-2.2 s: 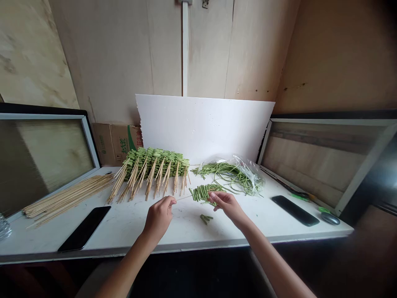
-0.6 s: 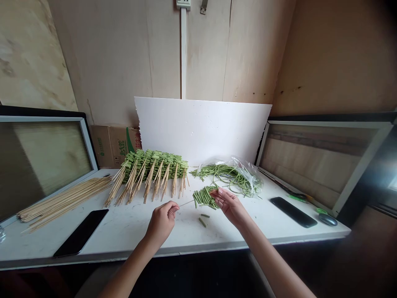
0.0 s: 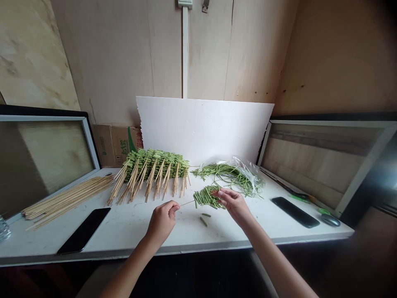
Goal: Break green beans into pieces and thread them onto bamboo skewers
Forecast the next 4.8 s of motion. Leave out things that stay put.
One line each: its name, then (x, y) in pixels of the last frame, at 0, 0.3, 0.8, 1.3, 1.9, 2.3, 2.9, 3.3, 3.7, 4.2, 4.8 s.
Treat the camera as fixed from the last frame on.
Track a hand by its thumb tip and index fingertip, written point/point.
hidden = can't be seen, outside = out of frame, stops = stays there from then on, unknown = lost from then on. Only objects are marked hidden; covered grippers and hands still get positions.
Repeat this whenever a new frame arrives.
short green bean piece: (207, 215) (207, 215) (207, 215) (207, 215) (207, 215) (205, 214) (218, 190) (217, 190) (216, 191) stops
right hand: (220, 192)/(218, 191) (220, 193)/(218, 191) (220, 191)/(217, 190) (218, 191)/(216, 191) (212, 195)/(211, 193) (204, 211)/(205, 211) (223, 188)/(219, 190) (221, 189)/(217, 190) stops

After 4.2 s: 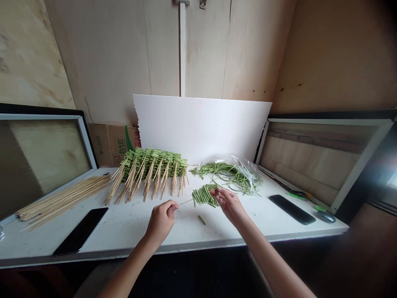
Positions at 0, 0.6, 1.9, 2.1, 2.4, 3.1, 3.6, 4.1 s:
short green bean piece: (215, 190) (214, 193) (212, 194) (214, 193) (212, 195) (213, 192) (212, 195) (208, 197)
left hand: (173, 206)/(177, 211) (173, 206)/(178, 211) (170, 209)/(176, 211) (171, 209)/(177, 212) (169, 209)/(176, 210) (170, 210)/(177, 213) (169, 211)/(176, 213) (163, 213)/(174, 213)
right hand: (218, 187)/(215, 191) (218, 189)/(215, 190) (216, 191)/(212, 191) (216, 191)/(213, 191) (215, 192)/(213, 194) (215, 192)/(212, 191) (214, 192)/(212, 197) (213, 194)/(210, 197)

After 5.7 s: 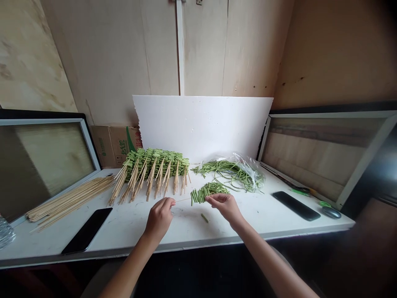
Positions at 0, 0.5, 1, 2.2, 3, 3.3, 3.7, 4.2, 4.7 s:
bamboo skewer threaded with green bean pieces: (192, 198) (187, 191) (190, 193) (192, 196) (191, 197) (192, 198) (191, 196) stops
short green bean piece: (205, 218) (204, 218) (215, 193) (214, 193) (211, 195) (211, 196) (210, 194) (208, 194) (216, 186)
right hand: (207, 196)/(207, 199) (206, 218)/(206, 222) (218, 189)/(214, 192) (217, 190)/(215, 189) (214, 192)/(212, 192) (213, 193)/(212, 192) (211, 193)/(210, 192) (211, 193)/(209, 194) (219, 188)/(218, 183)

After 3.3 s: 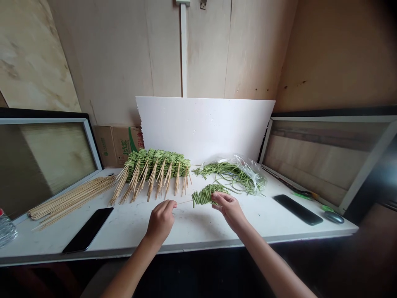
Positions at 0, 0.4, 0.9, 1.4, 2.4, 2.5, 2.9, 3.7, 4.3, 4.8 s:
short green bean piece: (213, 198) (211, 196) (210, 196) (218, 188) (216, 190) (216, 190) (215, 193) (212, 197) (213, 196) hidden
left hand: (164, 211)/(177, 209) (163, 210)/(176, 206) (164, 210)/(175, 205) (165, 210)/(175, 205) (165, 210)/(176, 206) (165, 211)/(177, 206) (165, 211)/(177, 207) (165, 210)/(178, 207) (175, 205)/(180, 209) (174, 210)/(182, 212)
right hand: (215, 194)/(213, 194) (213, 195)/(212, 194) (212, 195)/(210, 196) (221, 190)/(219, 185) (219, 190)/(216, 191) (219, 190)/(216, 190) (218, 191)/(216, 191) (214, 195)/(213, 196) (214, 194)/(212, 194) (213, 194)/(214, 198)

